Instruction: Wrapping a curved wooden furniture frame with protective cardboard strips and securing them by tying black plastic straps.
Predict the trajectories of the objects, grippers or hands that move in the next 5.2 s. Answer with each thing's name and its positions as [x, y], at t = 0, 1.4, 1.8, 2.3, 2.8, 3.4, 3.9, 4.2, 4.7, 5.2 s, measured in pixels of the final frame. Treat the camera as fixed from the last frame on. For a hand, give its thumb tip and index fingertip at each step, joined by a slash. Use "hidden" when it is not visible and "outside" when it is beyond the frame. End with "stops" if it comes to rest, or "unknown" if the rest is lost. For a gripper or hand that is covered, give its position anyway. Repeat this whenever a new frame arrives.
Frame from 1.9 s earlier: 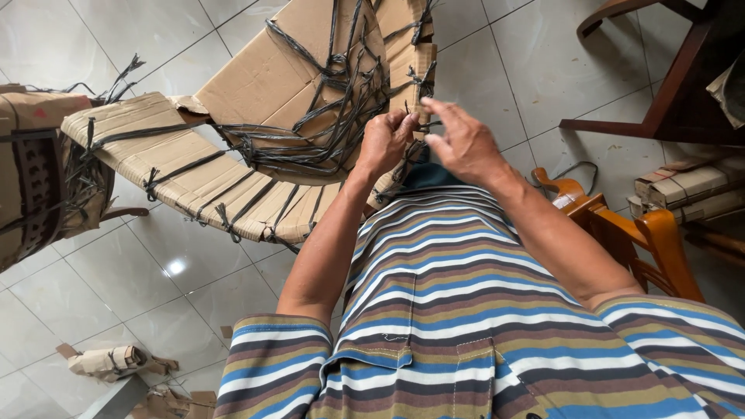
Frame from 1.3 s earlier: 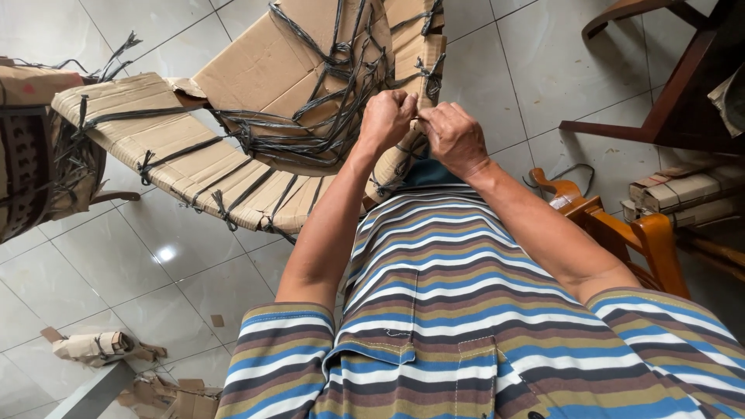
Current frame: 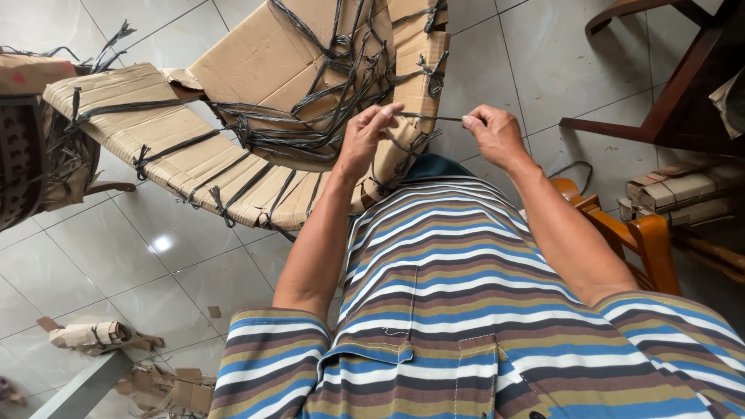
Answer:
black plastic strap: [428, 118] [422, 103] [421, 102] [421, 99] [420, 107] [421, 111] [420, 110] [420, 110] [421, 112] [425, 113]
left hand: [389, 108]/[397, 116] [425, 105]/[422, 108] [423, 106]/[421, 109] [416, 97]/[413, 89] [415, 114]/[409, 89] [418, 111]/[417, 109] [417, 115]/[418, 108] [419, 112]/[419, 108] [426, 118]/[422, 111] [410, 115]/[405, 117]
right hand: [465, 117]/[465, 123] [449, 106]/[434, 103] [432, 110]/[424, 98] [426, 108]/[430, 96] [429, 111]/[419, 100] [426, 107]/[420, 109] [427, 108]/[423, 108] [427, 108]/[424, 111] [424, 108]/[421, 112] [446, 103]/[446, 104]

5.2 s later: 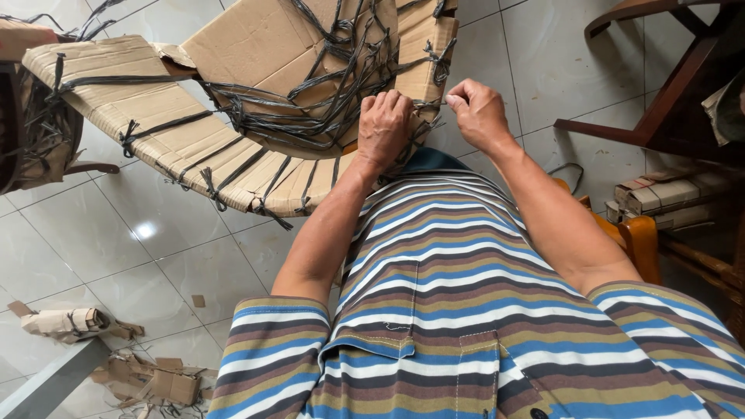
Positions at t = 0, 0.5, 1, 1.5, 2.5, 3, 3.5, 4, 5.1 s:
black plastic strap: hidden hidden hidden hidden hidden [298, 105] [195, 116] [162, 171] [82, 210]
left hand: [412, 106]/[407, 108] [372, 142]/[367, 142] [321, 198]/[321, 198] [202, 285]/[206, 283] [199, 139]/[198, 144] [182, 131]/[179, 139] [179, 150]/[169, 128] [123, 188]/[139, 200] [65, 203]/[85, 211]
right hand: [448, 96]/[448, 97] [490, 126]/[489, 127] [452, 150]/[448, 151] [437, 125]/[441, 129] [298, 109]/[307, 105] [300, 116]/[307, 112] [201, 127]/[199, 108] [214, 127]/[206, 116] [81, 214]/[88, 207]

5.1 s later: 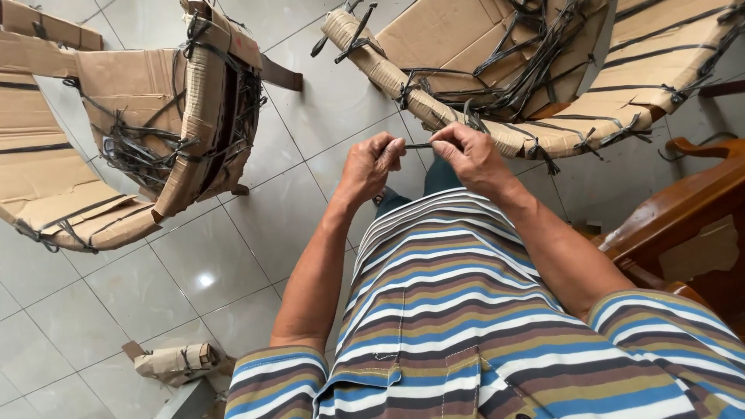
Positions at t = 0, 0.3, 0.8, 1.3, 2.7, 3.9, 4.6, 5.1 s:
black plastic strap: [418, 145] [418, 137] [434, 98] [421, 39] [424, 32] [388, 45] [393, 58] [384, 67]
left hand: [403, 139]/[404, 154] [390, 118]/[392, 154] [404, 115]/[400, 114] [378, 104]/[380, 111] [332, 115]/[339, 129] [393, 56]/[399, 52] [380, 53]/[382, 70] [376, 52]/[379, 71]
right hand: [431, 144]/[427, 140] [451, 138]/[446, 140] [468, 78]/[465, 83] [443, 38]/[443, 44] [462, 11]/[469, 31] [389, 20]/[394, 19] [407, 44]/[408, 47] [384, 73]/[374, 40]

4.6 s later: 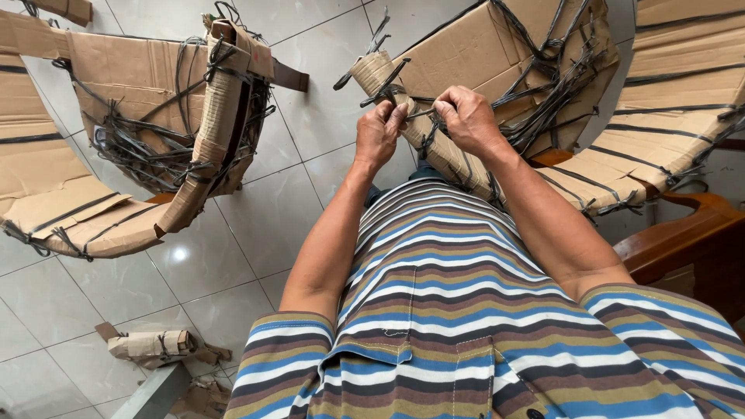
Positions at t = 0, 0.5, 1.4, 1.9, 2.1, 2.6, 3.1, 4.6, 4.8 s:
black plastic strap: [419, 113] [409, 120] [407, 131] [404, 126] [408, 125] [422, 119] [413, 121] stops
left hand: [406, 106]/[406, 119] [403, 104]/[402, 120] [411, 139]/[404, 142] [385, 142]/[384, 155] [383, 146]/[382, 158] [386, 115]/[398, 122] [419, 126]/[419, 122] [401, 126]/[399, 117] [397, 124]/[400, 110]
right hand: [435, 105]/[436, 107] [409, 128]/[404, 98] [409, 131]/[410, 134] [419, 117]/[425, 118] [426, 109]/[434, 114] [448, 106]/[451, 114] [410, 118]/[420, 124] [425, 128]/[427, 132] [417, 128]/[422, 134]

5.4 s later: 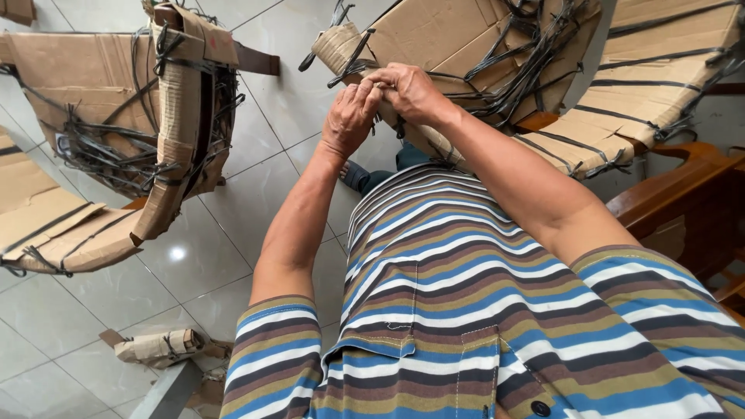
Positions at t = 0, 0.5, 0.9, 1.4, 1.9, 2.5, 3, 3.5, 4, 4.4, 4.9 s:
black plastic strap: [382, 87] [373, 87] [373, 87] [375, 83] [366, 92] [369, 100] [365, 94] stops
left hand: [367, 97]/[377, 90] [364, 98]/[376, 88] [362, 100]/[373, 90] [363, 93]/[373, 94] [364, 92]/[356, 100] [348, 127]/[351, 129] [313, 229]/[310, 231] [381, 159]/[379, 158] [463, 112]/[453, 123] [457, 109]/[452, 118] [457, 97]/[453, 101]
right hand: [381, 88]/[364, 78] [371, 90]/[367, 89] [373, 89]/[365, 90] [381, 86]/[361, 94] [377, 87]/[371, 86] [389, 82]/[385, 83] [459, 147]/[463, 138] [462, 148]/[471, 148] [480, 147]/[471, 141] [529, 110]/[520, 117] [502, 121]/[495, 122]

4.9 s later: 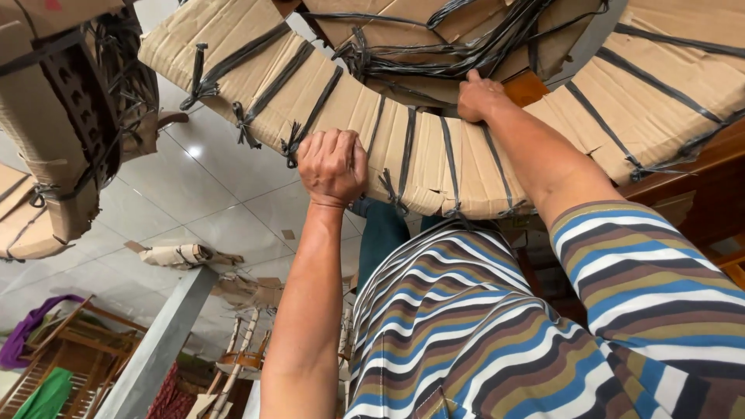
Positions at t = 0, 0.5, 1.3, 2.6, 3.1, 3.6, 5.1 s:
black plastic strap: [448, 77] [438, 89] [429, 202] [446, 243] [438, 243] [381, 283] [577, 274]
left hand: [355, 138]/[354, 139] [354, 151]/[353, 153] [406, 220]/[414, 225] [295, 250]/[291, 253] [287, 244]/[281, 250] [374, 278]/[365, 283] [518, 243]/[508, 246]
right hand: [468, 100]/[464, 95] [477, 92]/[447, 97] [483, 221]/[448, 194] [622, 227]/[618, 238] [584, 252]/[591, 233] [394, 311]/[402, 261] [647, 299]/[638, 298]

